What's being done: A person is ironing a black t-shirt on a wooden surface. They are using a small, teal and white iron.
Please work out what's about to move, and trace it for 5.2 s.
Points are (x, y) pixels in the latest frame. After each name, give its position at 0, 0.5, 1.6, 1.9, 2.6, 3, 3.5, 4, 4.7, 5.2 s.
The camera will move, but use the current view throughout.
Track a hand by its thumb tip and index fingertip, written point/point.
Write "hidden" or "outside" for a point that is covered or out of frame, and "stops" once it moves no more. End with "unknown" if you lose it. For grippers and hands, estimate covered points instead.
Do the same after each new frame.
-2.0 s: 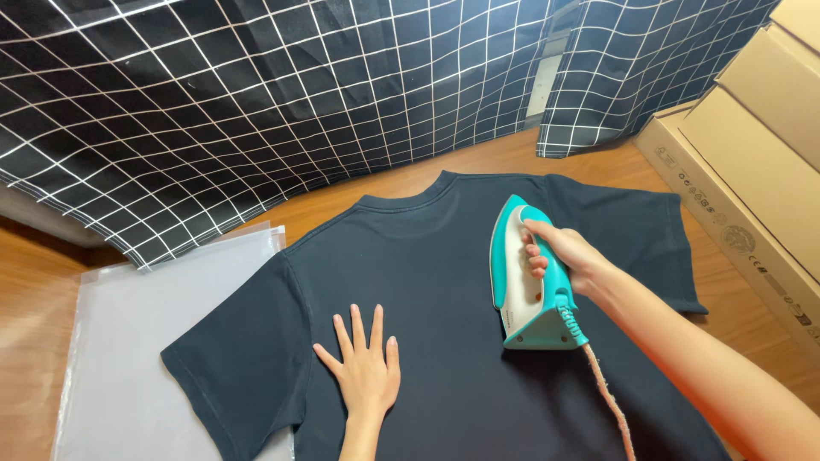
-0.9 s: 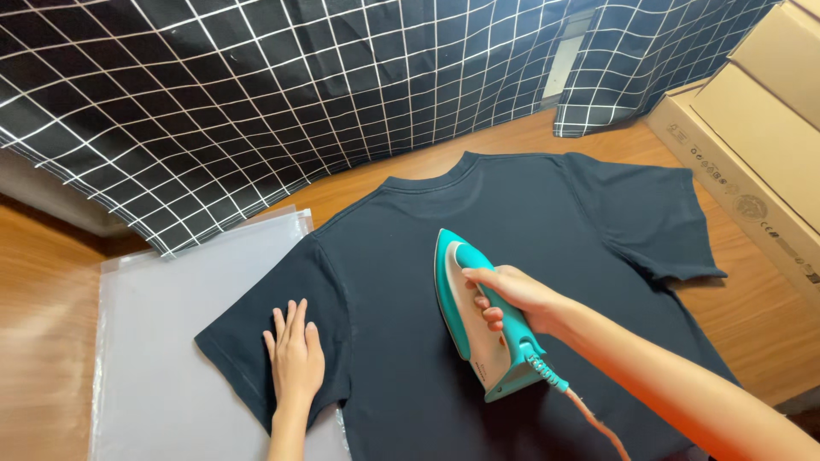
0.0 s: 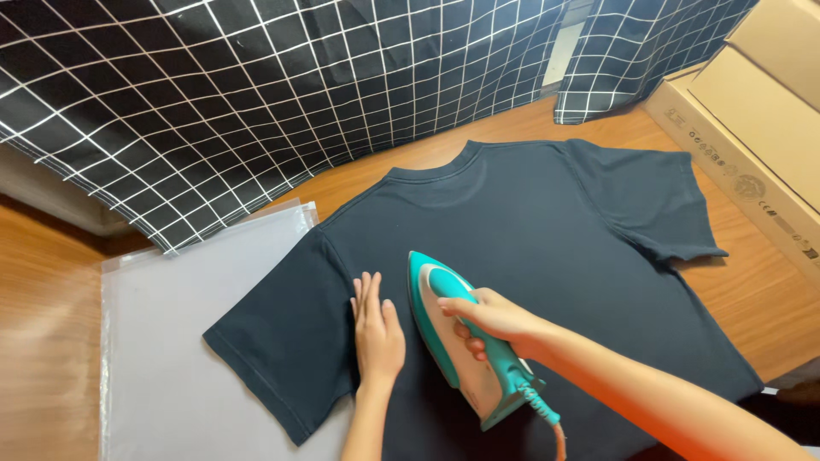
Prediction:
teal and white iron: (469, 341) (670, 312) (750, 219) (717, 201) (723, 207) (688, 190) (711, 205) (727, 216) (750, 228) (663, 176)
left hand: (384, 305)/(377, 275) (434, 308)/(419, 277) (613, 237)/(599, 206) (621, 228)/(603, 196) (634, 228)/(607, 192) (644, 240)/(605, 194) (649, 237)/(620, 196) (649, 238)/(617, 199) (632, 232)/(603, 196) (630, 233)/(602, 196)
right hand: (438, 302)/(451, 319) (636, 273)/(676, 298) (721, 199)/(750, 204) (691, 173)/(698, 191) (703, 177)/(701, 198) (669, 162)/(672, 181) (706, 162)/(703, 180) (724, 168)/(721, 187) (734, 202)/(732, 218) (644, 143)/(647, 159)

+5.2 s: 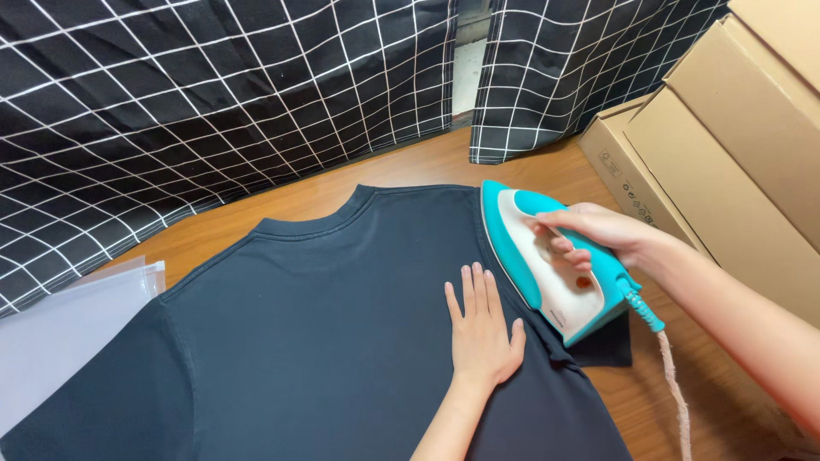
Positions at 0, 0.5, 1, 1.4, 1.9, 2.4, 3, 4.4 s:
teal and white iron: (553, 261) (618, 336) (551, 261) (625, 333) (551, 261) (616, 341) (595, 265) (594, 319)
right hand: (534, 216)/(538, 236) (602, 309)/(616, 324) (532, 218)/(536, 236) (608, 303)/(624, 322) (531, 216)/(540, 236) (599, 307)/(607, 331) (592, 210)/(586, 232) (575, 286)/(605, 307)

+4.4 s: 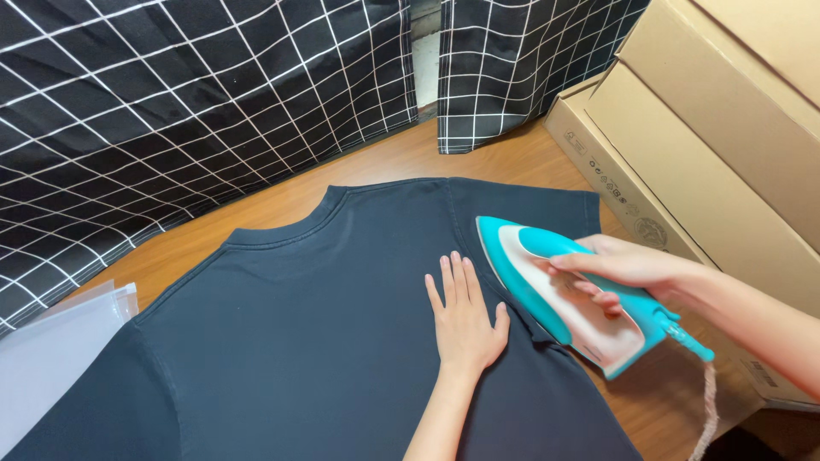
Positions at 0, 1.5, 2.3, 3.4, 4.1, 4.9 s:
teal and white iron: (570, 293) (559, 244) (614, 299) (525, 238) (549, 272) (555, 333)
left hand: (501, 304)/(467, 258) (501, 307)/(467, 262) (503, 305)/(467, 260) (500, 303)/(465, 259) (501, 305)/(466, 259) (430, 316)/(408, 281)
right hand: (549, 263)/(579, 280) (541, 193)/(546, 214) (602, 252)/(598, 276) (501, 198)/(508, 215) (530, 239)/(542, 259) (532, 271)/(535, 300)

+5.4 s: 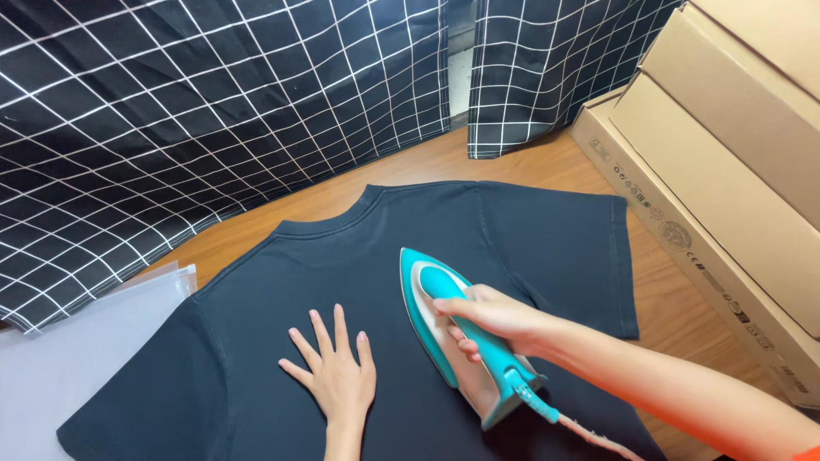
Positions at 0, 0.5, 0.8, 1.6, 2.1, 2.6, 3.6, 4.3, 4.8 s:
teal and white iron: (465, 336) (446, 273) (438, 278) (437, 266) (451, 260) (517, 352) (571, 417) outside (526, 418)
left hand: (361, 336)/(335, 307) (363, 336)/(334, 306) (363, 336)/(335, 307) (358, 353)/(345, 326) (401, 350)/(387, 314) (402, 353)/(386, 317) (396, 363)/(383, 330) (392, 368)/(378, 334) (382, 388)/(373, 348)
right hand: (431, 305)/(460, 333) (438, 220)/(441, 237) (430, 225)/(436, 241) (421, 212)/(427, 232) (436, 209)/(438, 226) (491, 317)/(521, 339) (538, 394)/(554, 404) outside (502, 367)/(523, 394)

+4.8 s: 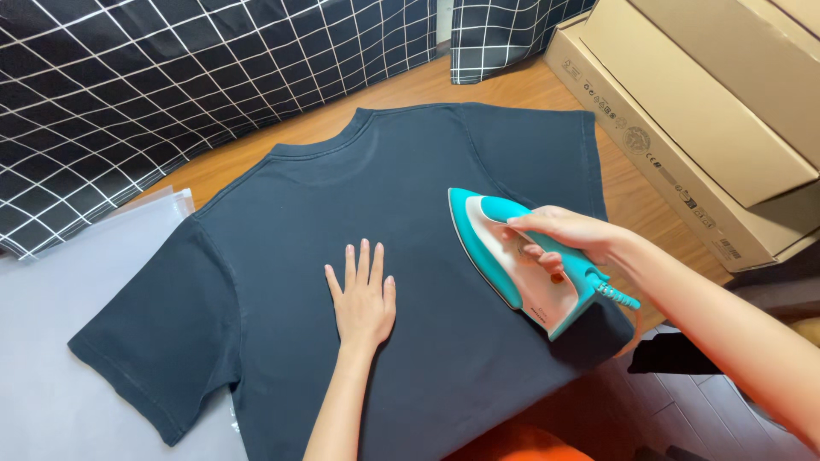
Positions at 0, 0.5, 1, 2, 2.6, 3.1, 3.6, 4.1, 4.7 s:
teal and white iron: (523, 261) (552, 365) (495, 276) (451, 277) (436, 266) (396, 333) (387, 261) (394, 379) (419, 319)
left hand: (390, 277)/(380, 246) (384, 281)/(376, 253) (358, 292)/(358, 261) (318, 300)/(310, 271) (307, 303)/(286, 273) (299, 305)/(278, 272) (252, 304)/(254, 273) (259, 300)/(264, 273) (295, 303)/(290, 275)
right hand: (502, 223)/(519, 243) (535, 354)/(552, 367) (477, 233)/(482, 252) (431, 239)/(440, 255) (421, 219)/(429, 235) (375, 325)/(391, 333) (363, 223)/(370, 239) (390, 403)/(417, 397) (403, 304)/(410, 313)

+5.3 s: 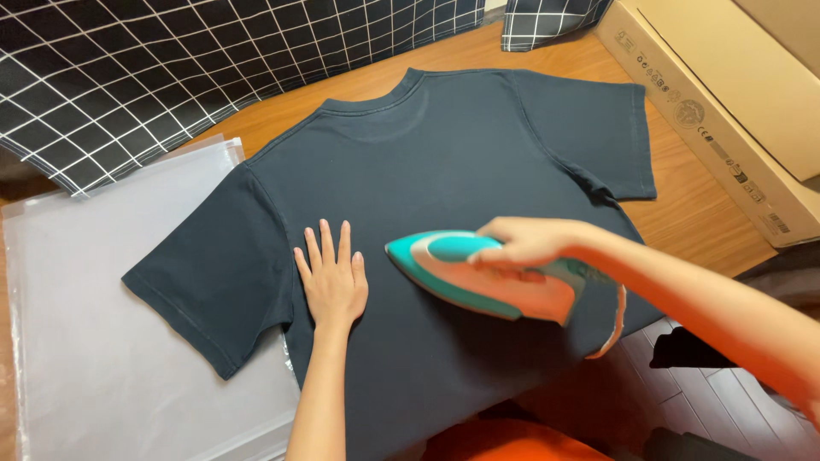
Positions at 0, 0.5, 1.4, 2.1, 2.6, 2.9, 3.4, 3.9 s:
teal and white iron: (489, 274) (526, 240) (551, 210) (537, 318) (477, 388) (446, 334) (400, 429) (329, 369)
left hand: (357, 255)/(345, 224) (358, 254)/(346, 224) (358, 254)/(345, 222) (356, 252)/(343, 222) (338, 247)/(333, 224) (262, 265)/(263, 240) (242, 295)/(236, 266) (239, 294)/(234, 265)
right hand: (483, 261)/(488, 273) (510, 204)/(513, 218) (534, 170)/(544, 194) (518, 298)/(526, 313) (463, 390)/(481, 401) (432, 287)/(438, 304) (379, 404)/(406, 425) (303, 333)/(320, 343)

